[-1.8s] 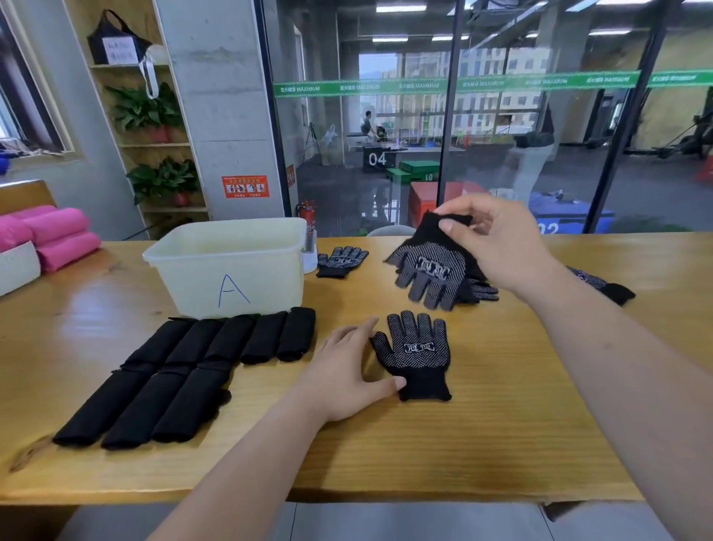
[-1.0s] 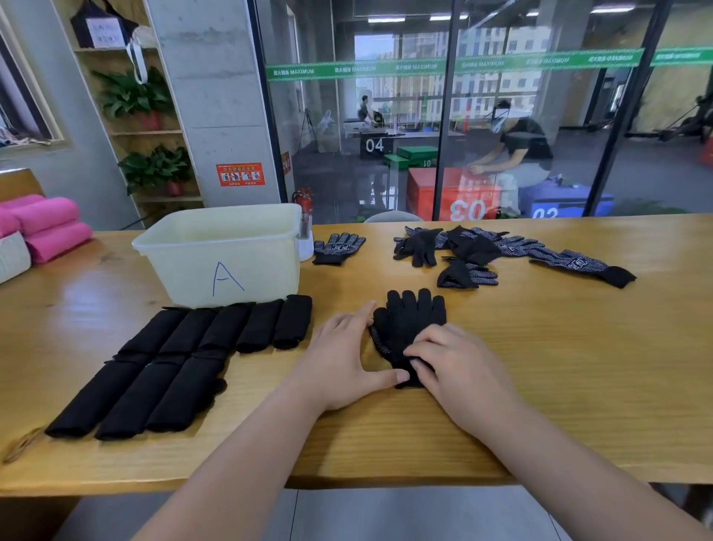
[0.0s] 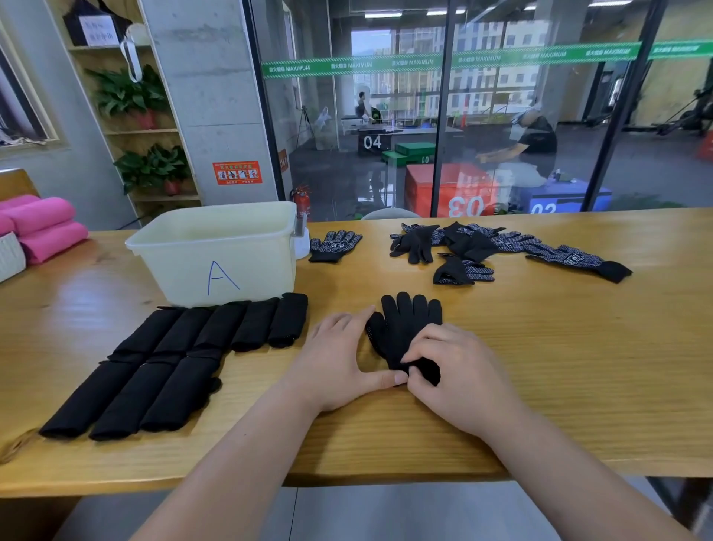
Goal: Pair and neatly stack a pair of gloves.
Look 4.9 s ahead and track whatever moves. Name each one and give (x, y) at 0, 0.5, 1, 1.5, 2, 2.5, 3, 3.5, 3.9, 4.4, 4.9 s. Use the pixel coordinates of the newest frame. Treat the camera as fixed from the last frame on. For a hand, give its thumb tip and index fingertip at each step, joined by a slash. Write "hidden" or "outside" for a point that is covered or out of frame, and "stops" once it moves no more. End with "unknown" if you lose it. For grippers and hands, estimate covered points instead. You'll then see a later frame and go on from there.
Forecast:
black dotted work glove: (403, 328) (404, 332) (399, 331) (388, 321) (395, 331) (408, 345) (407, 334) (404, 332) stops
left hand: (407, 373)/(374, 302) (397, 349)/(376, 319) (402, 362)/(368, 318) (388, 345)/(361, 303) (385, 338)/(367, 300) (399, 362)/(388, 333) (394, 351)/(390, 324) (397, 364)/(391, 355) (403, 371)/(395, 346) (386, 350)/(388, 343) (381, 346)/(389, 340)
right hand: (411, 368)/(405, 365) (422, 349)/(409, 343) (393, 343)/(393, 315) (368, 313)/(384, 289) (363, 325)/(379, 294) (420, 347)/(416, 319) (427, 347)/(419, 332) (412, 378)/(412, 362) (417, 354)/(414, 345) (421, 349)/(422, 343) (419, 347)/(418, 342)

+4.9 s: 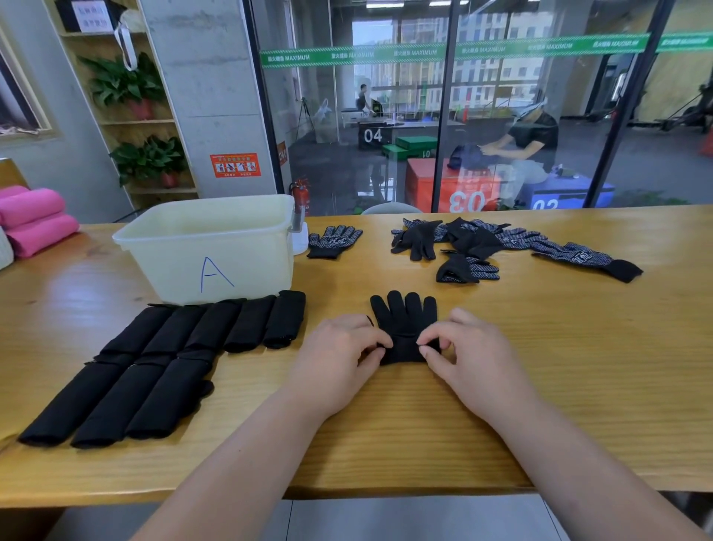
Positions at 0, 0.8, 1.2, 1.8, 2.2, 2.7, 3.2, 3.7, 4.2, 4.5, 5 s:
black dotted work glove: (404, 328) (402, 325) (403, 340) (404, 340) (406, 335) (406, 340) (400, 329) (403, 349) (400, 351) (376, 367) (267, 400)
left hand: (382, 348)/(391, 341) (391, 342)/(390, 323) (383, 340)/(390, 323) (398, 358)/(392, 332) (384, 338)/(385, 307) (378, 333)/(383, 316) (404, 359)/(398, 316) (391, 345)/(389, 315) (385, 341)/(384, 313) (347, 366)/(350, 332) (222, 380)/(235, 351)
right hand: (422, 350)/(421, 344) (427, 344)/(416, 324) (425, 338)/(421, 318) (423, 350)/(412, 329) (435, 339)/(428, 300) (440, 329)/(435, 317) (414, 349)/(405, 312) (419, 344)/(405, 334) (409, 356)/(396, 324) (381, 380)/(374, 332) (258, 417)/(264, 359)

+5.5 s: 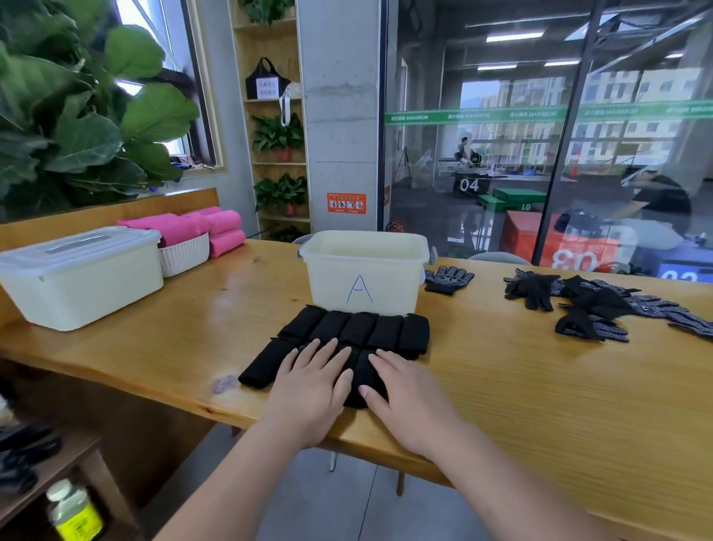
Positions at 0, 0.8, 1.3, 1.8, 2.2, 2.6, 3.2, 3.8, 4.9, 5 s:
black dotted work glove: (589, 326) (589, 326) (589, 326) (589, 326) (550, 332) (552, 338) (544, 337) (547, 337) (554, 352) (554, 352)
left hand: (345, 369)/(348, 342) (468, 357)/(453, 329) (557, 357)/(537, 333) (546, 346)/(530, 326) (537, 348)/(526, 321) (524, 311)/(513, 300) (520, 323)/(512, 312) (535, 347)/(528, 327) (543, 351)/(535, 333) (544, 352)/(535, 333)
right hand: (362, 381)/(372, 346) (486, 356)/(490, 325) (567, 355)/(570, 330) (559, 339)/(565, 322) (559, 351)/(544, 337) (580, 313)/(575, 293) (578, 344)/(568, 339) (549, 345)/(540, 339) (589, 315)/(600, 314) (591, 313)/(600, 305)

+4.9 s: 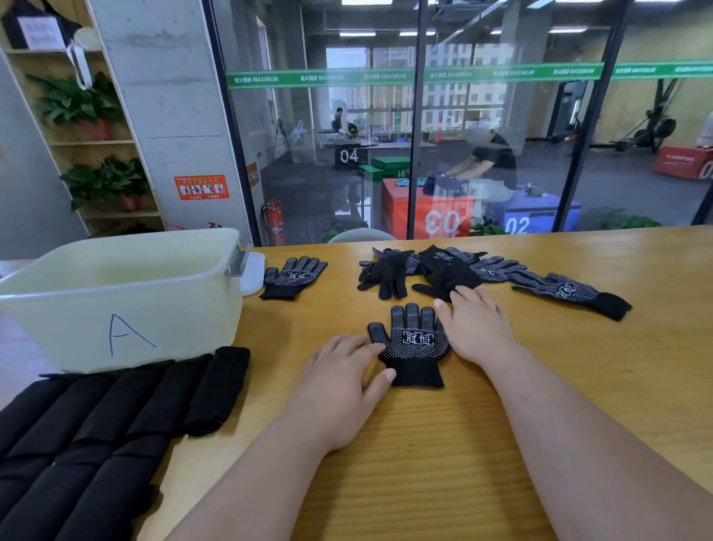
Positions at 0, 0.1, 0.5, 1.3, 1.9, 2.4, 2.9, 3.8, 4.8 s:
black dotted work glove: (413, 346) (413, 346) (413, 346) (413, 346) (413, 346) (413, 346) (413, 346) (409, 378) (436, 446)
black dotted work glove: (450, 277) (450, 277) (377, 304) (330, 322) (336, 358) (314, 318) (329, 368) (329, 357) (313, 399)
left hand: (389, 367)/(383, 338) (390, 368)/(382, 338) (332, 343)/(324, 295) (346, 358)/(339, 337) (320, 353)/(317, 364) (301, 237)/(312, 233) (358, 405)/(341, 407) (368, 358)/(342, 325) (341, 419)/(352, 403)
right hand: (440, 299)/(453, 291) (442, 296)/(451, 282) (381, 336)/(355, 329) (391, 353)/(382, 335) (414, 358)/(413, 374) (418, 352)/(415, 377) (411, 362)/(408, 366) (391, 360)/(407, 326) (418, 418)/(410, 401)

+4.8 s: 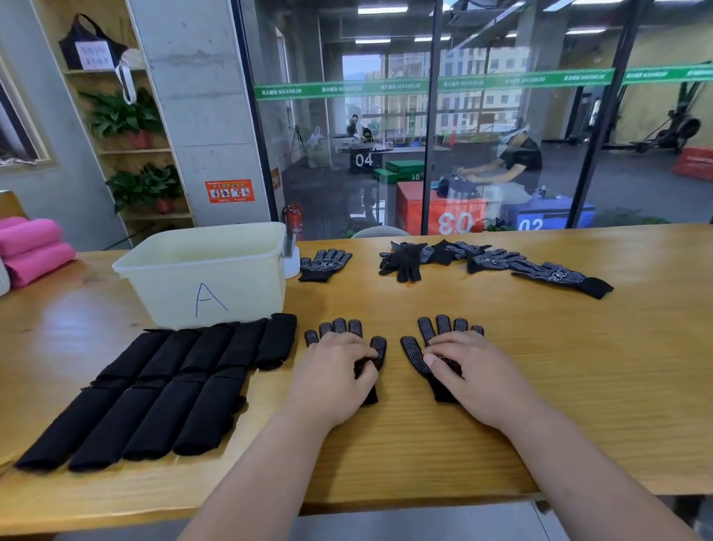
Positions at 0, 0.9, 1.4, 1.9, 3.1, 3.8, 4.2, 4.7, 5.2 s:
black dotted work glove: (438, 348) (425, 338) stops
black dotted work glove: (351, 344) (347, 339) (353, 355) (411, 319) (429, 263) (415, 331) (419, 334) (431, 318) (423, 254)
left hand: (371, 358)/(379, 350) (374, 362)/(370, 359) (363, 345)/(364, 347) (373, 351)/(377, 345) (410, 388)/(414, 375) stops
right hand: (428, 356)/(422, 350) (426, 358)/(418, 344) (365, 363)/(368, 353) (434, 295)/(423, 286) (437, 269)/(428, 250) (459, 376)/(444, 366) (421, 363)/(419, 352) (438, 275)/(432, 271) (438, 243)/(434, 235)

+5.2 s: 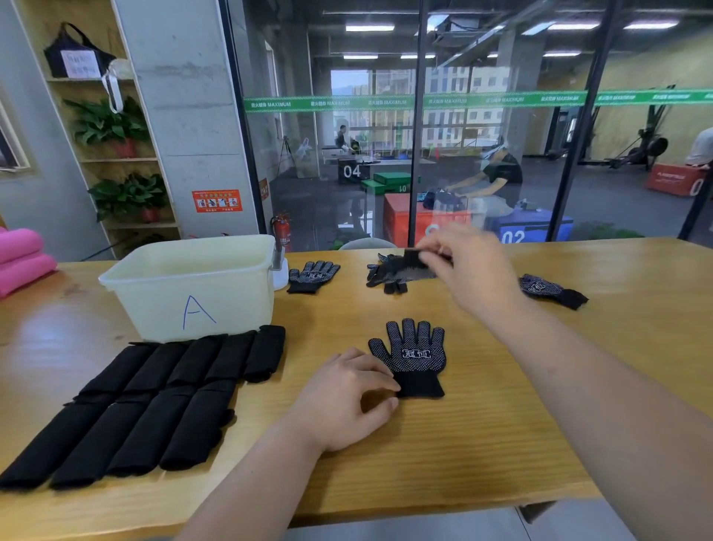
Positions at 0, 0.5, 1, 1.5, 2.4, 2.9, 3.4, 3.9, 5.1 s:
black dotted work glove: (408, 268) (405, 344) (407, 347) (403, 348) (400, 341) (390, 336) (392, 345) (389, 355) (387, 345)
left hand: (396, 397)/(401, 386) (397, 399)/(403, 389) (397, 398)/(402, 389) (401, 397)/(406, 377) (392, 380)/(394, 368) (375, 361)/(376, 359) (346, 353)/(348, 344) (354, 355)/(352, 341) (386, 385)/(383, 370)
right hand: (423, 257)/(418, 250) (417, 386)/(411, 380) (412, 389)/(408, 383) (412, 354)/(404, 344) (377, 339)/(394, 317) (366, 333)/(385, 310) (362, 352)/(361, 329) (365, 342)/(379, 319) (402, 381)/(397, 375)

